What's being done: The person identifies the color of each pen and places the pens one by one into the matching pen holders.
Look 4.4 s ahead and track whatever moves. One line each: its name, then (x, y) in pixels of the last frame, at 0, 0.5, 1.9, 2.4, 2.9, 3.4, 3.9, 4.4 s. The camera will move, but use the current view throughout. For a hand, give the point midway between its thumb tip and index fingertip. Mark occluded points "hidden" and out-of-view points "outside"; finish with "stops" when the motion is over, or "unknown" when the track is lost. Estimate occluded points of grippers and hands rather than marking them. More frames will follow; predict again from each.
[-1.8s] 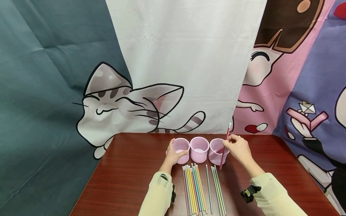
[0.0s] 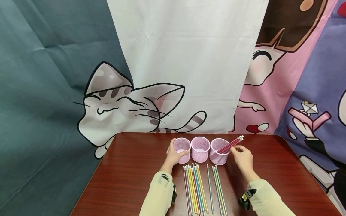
red pencil: (196, 191) (196, 191) (196, 191) (196, 191) (197, 191) (196, 190) (203, 180) (209, 170)
right hand: (233, 148) (233, 150) (197, 180) (195, 184) (196, 183) (196, 183) (203, 174) (209, 165)

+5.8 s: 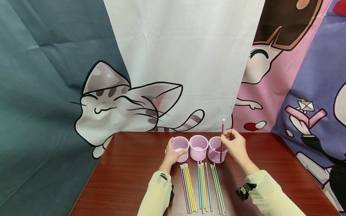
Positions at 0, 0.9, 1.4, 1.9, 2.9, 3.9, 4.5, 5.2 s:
red pencil: (222, 141) (228, 142) (231, 145) hidden hidden hidden hidden hidden
red pencil: (184, 189) (184, 189) (184, 189) (184, 189) (184, 189) (187, 188) (192, 184) (207, 163)
right hand: (224, 136) (232, 141) (234, 146) (234, 145) (187, 181) (187, 188) (194, 183) (208, 166)

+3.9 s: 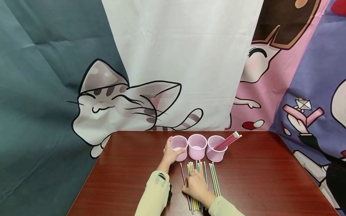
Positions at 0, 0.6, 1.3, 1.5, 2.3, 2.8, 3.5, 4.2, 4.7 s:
red pencil: (185, 187) (191, 183) (206, 162) (215, 147) (228, 140) (229, 141) hidden hidden hidden
right hand: (186, 187) (192, 182) (207, 165) (213, 152) (227, 143) (228, 144) (228, 147) (228, 149) (221, 165)

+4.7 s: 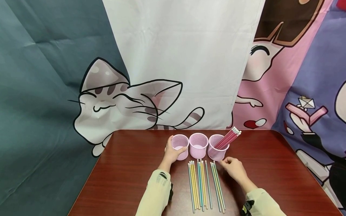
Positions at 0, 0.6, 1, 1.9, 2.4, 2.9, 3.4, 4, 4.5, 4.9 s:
teal pencil: (220, 185) (220, 186) (222, 186) (219, 164) (217, 154) (217, 149) (215, 140) (210, 134) (206, 141) (205, 141)
right hand: (222, 164) (220, 174) (221, 175) (222, 152) (221, 145) (221, 140) (223, 133) (216, 131) (212, 136) (212, 137)

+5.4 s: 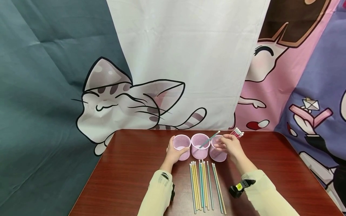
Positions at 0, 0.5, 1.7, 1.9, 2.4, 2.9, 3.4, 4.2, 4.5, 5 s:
teal pencil: (217, 188) (217, 188) (215, 188) (216, 183) (216, 176) (216, 168) (218, 154) (216, 140) (217, 135) (214, 137)
right hand: (221, 139) (219, 166) (215, 177) (215, 174) (216, 166) (217, 157) (220, 144) (221, 132) (223, 129) (221, 133)

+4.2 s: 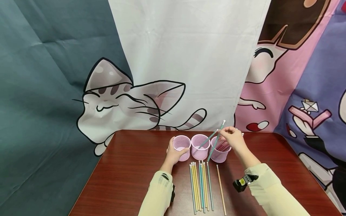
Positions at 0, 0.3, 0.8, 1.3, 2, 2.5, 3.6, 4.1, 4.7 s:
teal pencil: (216, 141) (217, 136) (215, 138) (208, 144) hidden hidden hidden hidden hidden
teal pencil: (210, 186) (210, 186) (210, 186) (210, 186) (210, 186) (211, 187) (213, 169) (214, 162) (215, 152)
right hand: (221, 133) (223, 130) (221, 134) (216, 140) (212, 169) (211, 177) (214, 159) (215, 153) (218, 144)

